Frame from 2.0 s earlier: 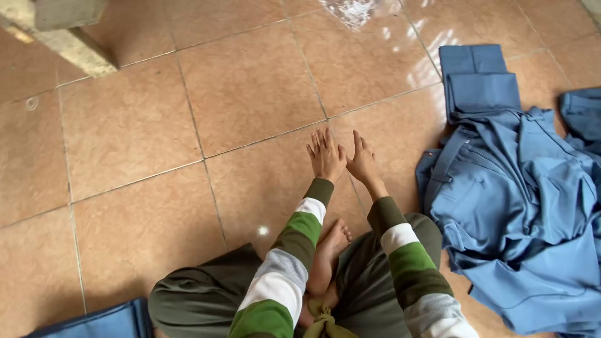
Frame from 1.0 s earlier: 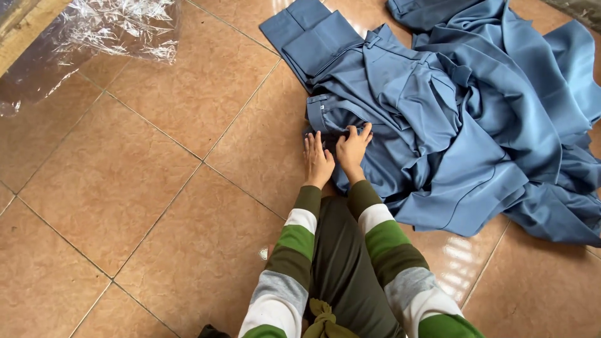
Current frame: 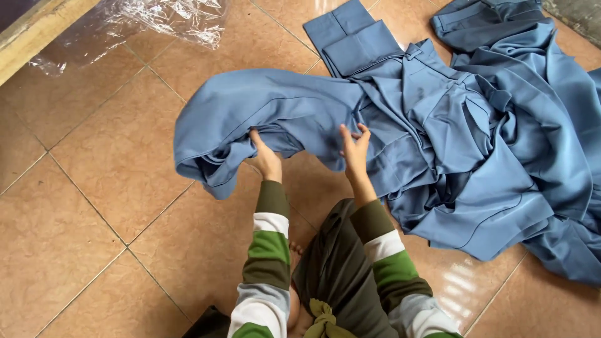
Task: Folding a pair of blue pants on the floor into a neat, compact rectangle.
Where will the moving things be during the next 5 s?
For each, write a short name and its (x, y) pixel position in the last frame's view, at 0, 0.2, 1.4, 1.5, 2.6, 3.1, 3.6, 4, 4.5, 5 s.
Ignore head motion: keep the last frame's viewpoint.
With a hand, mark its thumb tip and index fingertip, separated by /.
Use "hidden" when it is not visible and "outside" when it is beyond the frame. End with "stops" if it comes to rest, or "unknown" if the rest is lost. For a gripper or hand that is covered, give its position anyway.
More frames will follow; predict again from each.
blue pants: (272, 113) (277, 116) (132, 197) (138, 208) (169, 203) (179, 202) (119, 252) (97, 262) (97, 264) (78, 284)
left hand: (258, 114)/(236, 124) (269, 133)/(253, 131) (155, 219)/(143, 219) (153, 222)/(132, 221) (172, 255)/(161, 252) (158, 246)/(143, 244) (113, 262)/(103, 240) (134, 239)/(121, 220) (140, 249)/(102, 230) (86, 263)/(97, 249)
right hand: (341, 124)/(358, 125) (345, 113)/(358, 130) (177, 154)/(176, 146) (177, 156)/(183, 150) (219, 189)/(215, 190) (231, 190)/(231, 175) (183, 201)/(154, 183) (134, 229)/(119, 208) (150, 226)/(138, 212) (160, 237)/(140, 220)

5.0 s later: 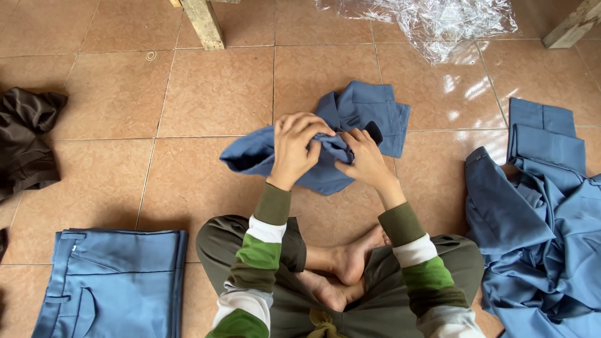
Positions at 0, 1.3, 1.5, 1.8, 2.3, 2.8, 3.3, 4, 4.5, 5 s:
blue pants: (331, 143) (322, 161) (330, 160) (346, 87) (321, 146) (310, 144) (279, 140) (279, 145) (277, 152) (284, 160)
left hand: (314, 137)/(333, 134) (235, 103)/(232, 108) (272, 114)/(258, 115) (244, 89)/(228, 68) (257, 175)/(229, 162) (292, 183)/(274, 163) (256, 174)/(230, 162) (311, 181)/(320, 170) (266, 164)/(271, 153) (296, 194)/(286, 162)
right hand: (336, 162)/(339, 141) (371, 179)/(380, 178) (383, 174)/(389, 168) (439, 102)/(439, 92) (331, 185)/(331, 178) (342, 195)/(340, 184) (340, 171)/(344, 154) (328, 178)/(331, 167) (362, 147)/(362, 146) (352, 205)/(367, 180)

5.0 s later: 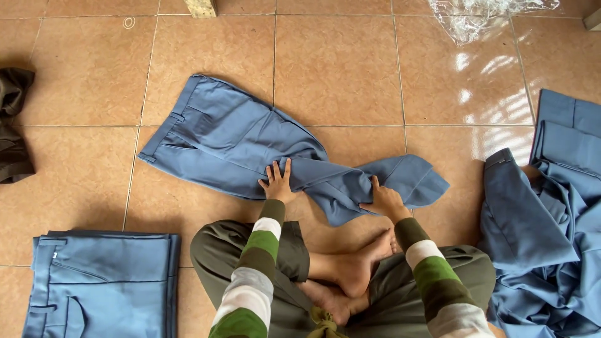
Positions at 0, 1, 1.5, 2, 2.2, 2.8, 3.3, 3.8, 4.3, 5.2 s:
blue pants: (286, 155) (262, 128) (278, 110) (279, 138) (277, 138) (261, 136) (259, 134) (259, 134) (256, 138) (255, 141)
left hand: (299, 193)/(289, 158) (251, 154)/(232, 131) (247, 138)/(248, 120) (302, 185)/(297, 156) (334, 189)/(323, 170) (299, 182)/(287, 165) (300, 179)/(299, 171) (307, 178)/(302, 168) (304, 170)/(303, 170) (306, 186)/(299, 166)
right hand: (358, 206)/(375, 177) (380, 154)/(378, 146) (422, 119)/(422, 117) (399, 195)/(394, 173) (384, 198)/(392, 173) (356, 183)/(356, 163) (369, 172)/(377, 156) (371, 172)/(380, 161) (386, 162)/(388, 161) (390, 176)/(395, 177)

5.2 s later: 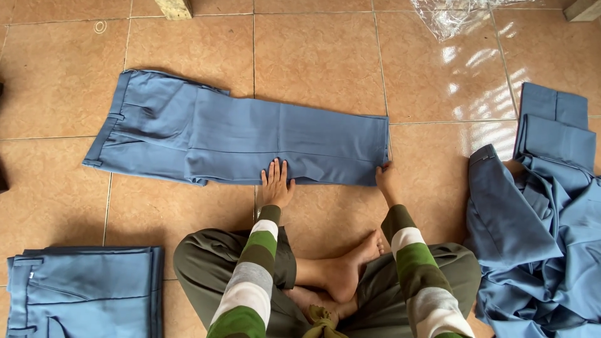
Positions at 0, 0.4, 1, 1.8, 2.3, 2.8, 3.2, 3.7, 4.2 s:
blue pants: (239, 136) (240, 136) (245, 135) (244, 136) (258, 131) (264, 126) (231, 129) (237, 137) (241, 137)
left hand: (293, 180)/(285, 160) (294, 180)/(288, 162) (301, 180)/(297, 171) (290, 184)/(286, 174) (266, 154)/(263, 144) (279, 156)/(260, 139) (234, 159)/(207, 146) (257, 171)/(227, 150) (296, 163)/(284, 143)
right hand: (376, 166)/(382, 167) (386, 156)/(391, 156) (320, 174)/(332, 156) (302, 186)/(303, 171) (357, 169)/(351, 158) (344, 162)/(360, 149) (302, 166)/(317, 146) (313, 176)/(331, 154) (309, 159)/(315, 141)

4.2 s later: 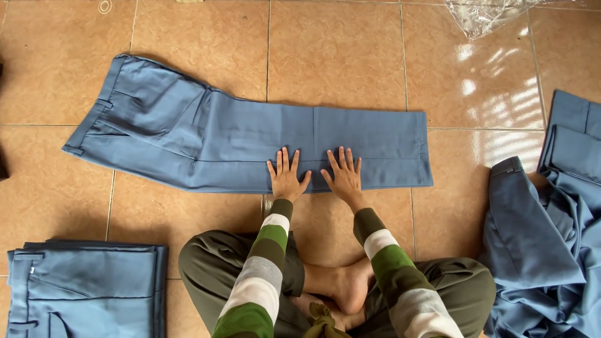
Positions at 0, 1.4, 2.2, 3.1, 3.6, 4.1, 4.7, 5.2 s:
blue pants: (252, 143) (231, 143) (280, 143) (260, 145) (252, 146) (251, 147) (275, 152) (277, 148)
left hand: (309, 172)/(297, 150) (307, 176)/(294, 151) (294, 173)/(284, 154) (293, 180)/(286, 165) (279, 178)/(268, 164) (280, 174)/(269, 164) (309, 168)/(306, 149) (299, 168)/(293, 145)
right hand: (323, 170)/(330, 151) (351, 165)/(363, 145) (409, 170)/(421, 151) (310, 160)/(316, 148) (278, 163)/(280, 149) (331, 175)/(335, 158) (336, 175)/(342, 155) (332, 166)/(337, 147)

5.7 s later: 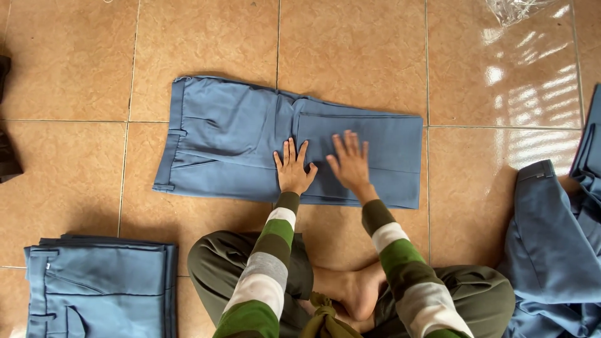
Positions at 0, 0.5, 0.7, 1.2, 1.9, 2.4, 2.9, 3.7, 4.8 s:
blue pants: (289, 144) (289, 147) (288, 147) (288, 146) (327, 160) (343, 162) (308, 158) (292, 160) (308, 147)
left hand: (311, 165)/(306, 141) (311, 166)/(306, 142) (311, 166)/(305, 142) (308, 171)/(296, 150) (355, 186)/(342, 165) (296, 174)/(276, 157) (268, 154)/(265, 150) (254, 152)/(248, 156) (307, 170)/(298, 138)
right hand: (328, 157)/(335, 135) (396, 140)/(413, 127) (406, 158)/(425, 157) (388, 169)/(403, 154) (419, 185)/(434, 164) (435, 182)/(460, 168) (323, 149)/(328, 136) (284, 174)/(284, 153) (343, 183)/(351, 186)

